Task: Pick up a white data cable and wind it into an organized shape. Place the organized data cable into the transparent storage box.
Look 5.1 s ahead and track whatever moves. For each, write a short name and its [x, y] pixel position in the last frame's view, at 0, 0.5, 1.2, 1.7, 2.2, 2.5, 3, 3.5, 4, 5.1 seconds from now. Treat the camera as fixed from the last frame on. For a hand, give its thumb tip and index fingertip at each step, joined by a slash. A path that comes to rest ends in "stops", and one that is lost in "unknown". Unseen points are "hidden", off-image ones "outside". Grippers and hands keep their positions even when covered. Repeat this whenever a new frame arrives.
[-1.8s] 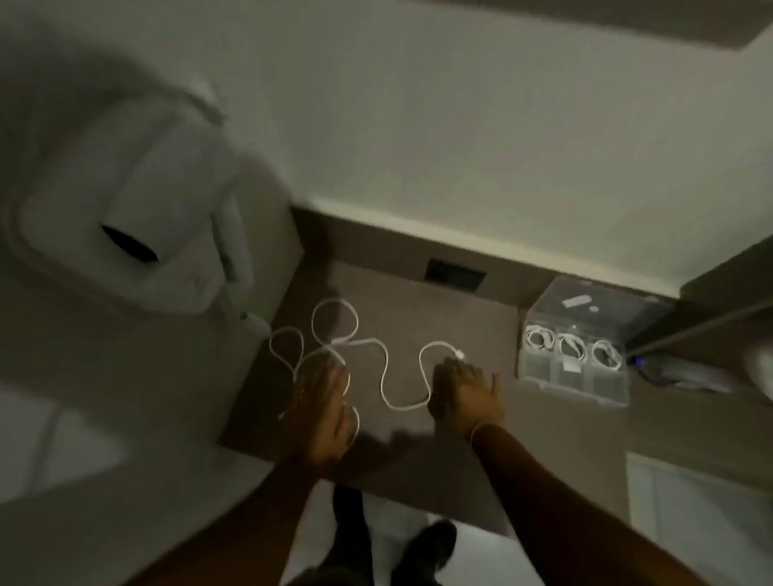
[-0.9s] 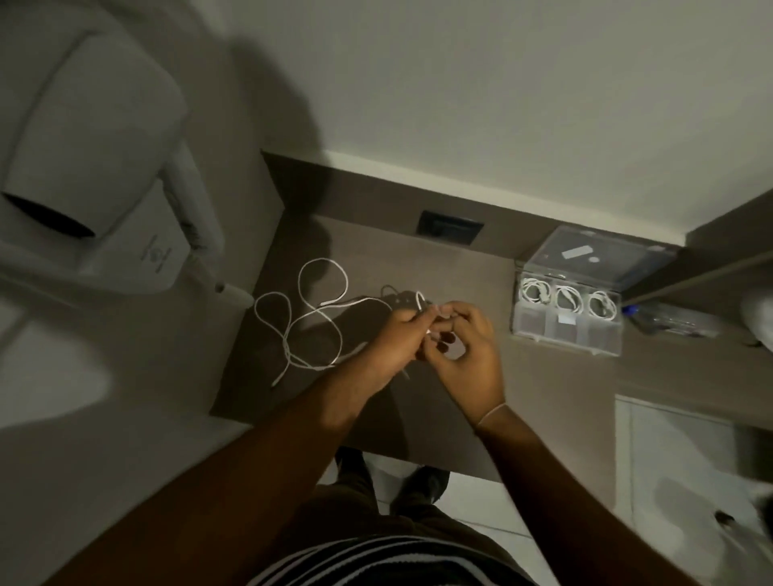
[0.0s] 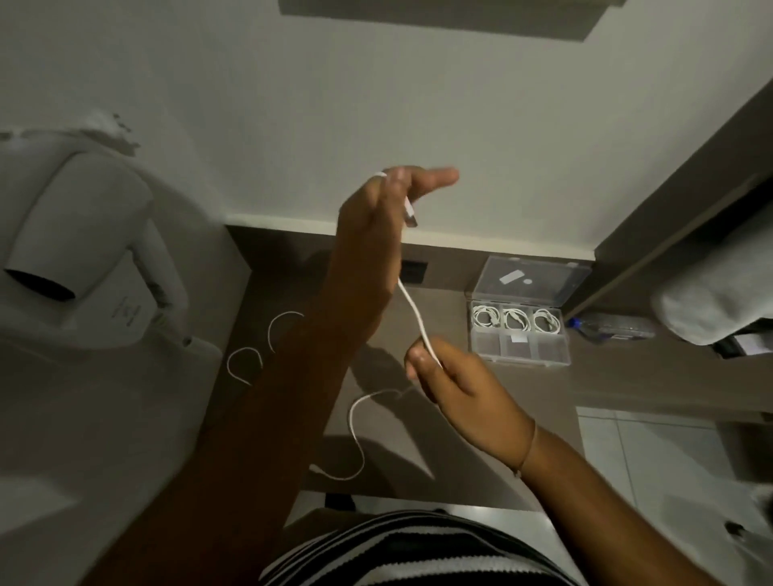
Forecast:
white data cable: [423, 336] [565, 299] [475, 357] [473, 394] [399, 344] [405, 386] [400, 323] [354, 313] [345, 326] [539, 310]
left hand: [395, 182]/[437, 195] [494, 217]/[499, 305] [481, 239]/[500, 323] [470, 293]/[493, 371] [408, 274]/[451, 298] [446, 318]/[471, 348] [409, 262]/[389, 332] [355, 231]/[376, 266] [395, 250]/[419, 280] [517, 297]/[533, 306]
right hand: [413, 351]/[409, 377] [519, 191]/[523, 259] [477, 243]/[484, 304] [501, 262]/[516, 315] [400, 393]/[419, 457] [511, 358]/[549, 424] [457, 290]/[440, 310] [411, 335]/[406, 324] [406, 351]/[409, 327] [516, 318]/[518, 315]

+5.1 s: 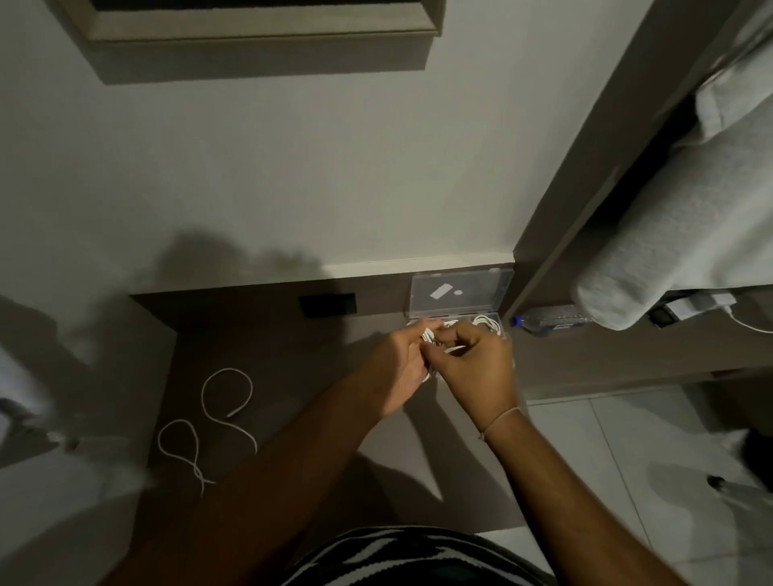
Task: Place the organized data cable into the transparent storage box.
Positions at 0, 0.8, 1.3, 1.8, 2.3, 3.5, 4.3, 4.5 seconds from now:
white data cable: [432, 342] [445, 346] [431, 359] stops
left hand: [427, 323]/[448, 326] [407, 342]/[407, 340] [418, 358]/[417, 352] [423, 351]/[423, 347] [426, 351]/[423, 357] [423, 348]/[409, 356] [394, 358]/[388, 364] [327, 392]/[318, 404]
right hand: [428, 345]/[429, 342] [452, 342]/[455, 343] [434, 357]/[438, 354] [436, 360]/[440, 355] [436, 355]/[444, 357] [432, 346]/[447, 354] [452, 339]/[452, 344] [445, 340]/[446, 344]

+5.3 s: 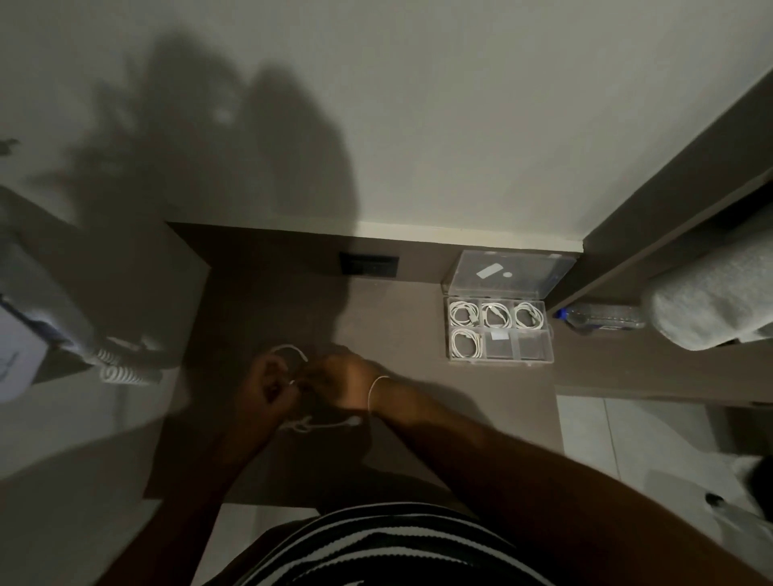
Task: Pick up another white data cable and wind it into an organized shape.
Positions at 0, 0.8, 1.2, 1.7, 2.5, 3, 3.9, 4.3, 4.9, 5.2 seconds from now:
white data cable: [296, 393] [359, 298] [359, 342] [380, 226] [433, 229] [331, 256] [356, 288] [399, 242] [429, 261] [396, 252]
left hand: [301, 387]/[291, 365] [273, 355]/[279, 372] [298, 341]/[293, 354] [282, 301]/[288, 326] [387, 243]/[404, 281] [290, 182]/[321, 191] [342, 204]/[371, 222] [346, 163]/[364, 216] [411, 239]/[422, 293] [367, 207]/[359, 260]
right hand: [301, 383]/[301, 379] [418, 268]/[409, 287] [385, 275]/[390, 255] [411, 197]/[405, 227] [411, 226]/[422, 251] [351, 307]/[365, 348] [358, 330]/[368, 356] [393, 225]/[377, 254] [460, 207]/[448, 218] [434, 221]/[416, 230]

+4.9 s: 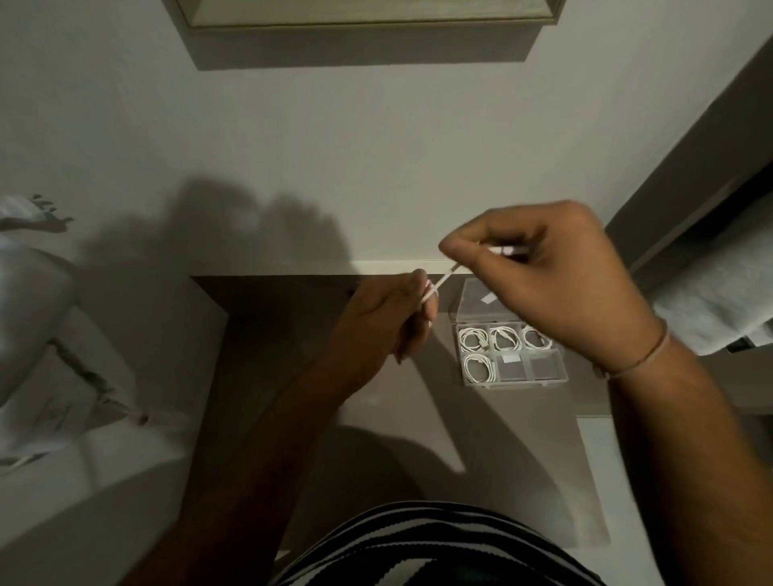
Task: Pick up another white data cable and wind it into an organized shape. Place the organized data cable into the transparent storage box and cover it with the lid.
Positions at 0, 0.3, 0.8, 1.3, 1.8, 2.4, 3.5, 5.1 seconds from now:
white data cable: [432, 290] [402, 284] [385, 277] [430, 298] [469, 310] [519, 360] [505, 367] [513, 366]
left hand: [414, 271]/[429, 319] [374, 247]/[372, 293] [357, 245]/[356, 294] [400, 258]/[421, 306] [452, 277]/[467, 297] [481, 361]/[484, 351] [505, 352]/[504, 346] [516, 357]/[495, 357]
right hand: [453, 241]/[444, 251] [433, 255]/[419, 264] [414, 284]/[397, 290] [446, 323]/[434, 295] [483, 328]/[482, 310] [525, 361]/[529, 363] [514, 356]/[514, 360] [521, 364]/[527, 361]

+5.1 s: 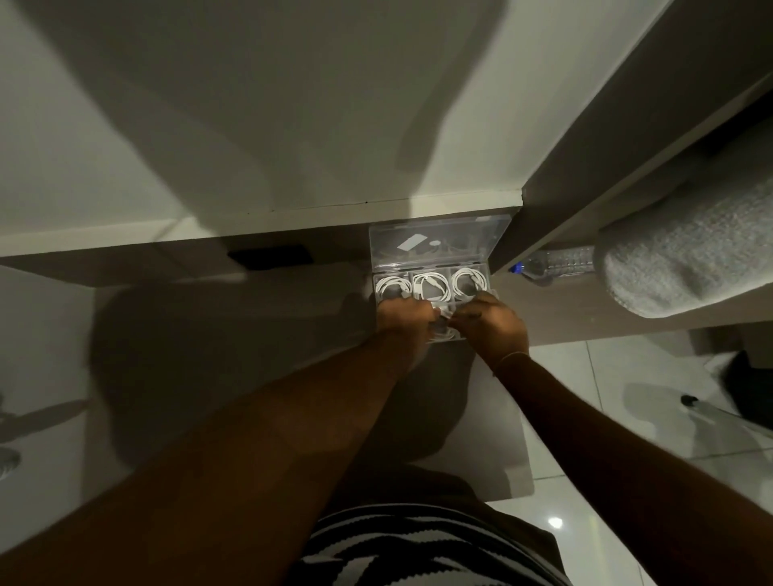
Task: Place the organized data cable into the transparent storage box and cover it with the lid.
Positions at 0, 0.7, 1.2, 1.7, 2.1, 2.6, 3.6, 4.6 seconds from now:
transparent storage box lid: [437, 240] [437, 240] [437, 240] [437, 240] [437, 240] [449, 241] [434, 303] [434, 304]
left hand: [445, 316]/[423, 314] [434, 332]/[421, 329] [436, 320]/[427, 312] [441, 324]/[423, 311] [420, 312]/[430, 290] [404, 277]/[403, 219] [412, 346]/[415, 328] [399, 344]/[417, 319]
right hand: [451, 322]/[459, 317] [450, 316]/[461, 322] [452, 312]/[460, 312] [438, 310]/[446, 309] [448, 314]/[443, 314] [479, 297]/[477, 302] [475, 343]/[476, 321] [471, 342]/[480, 319]

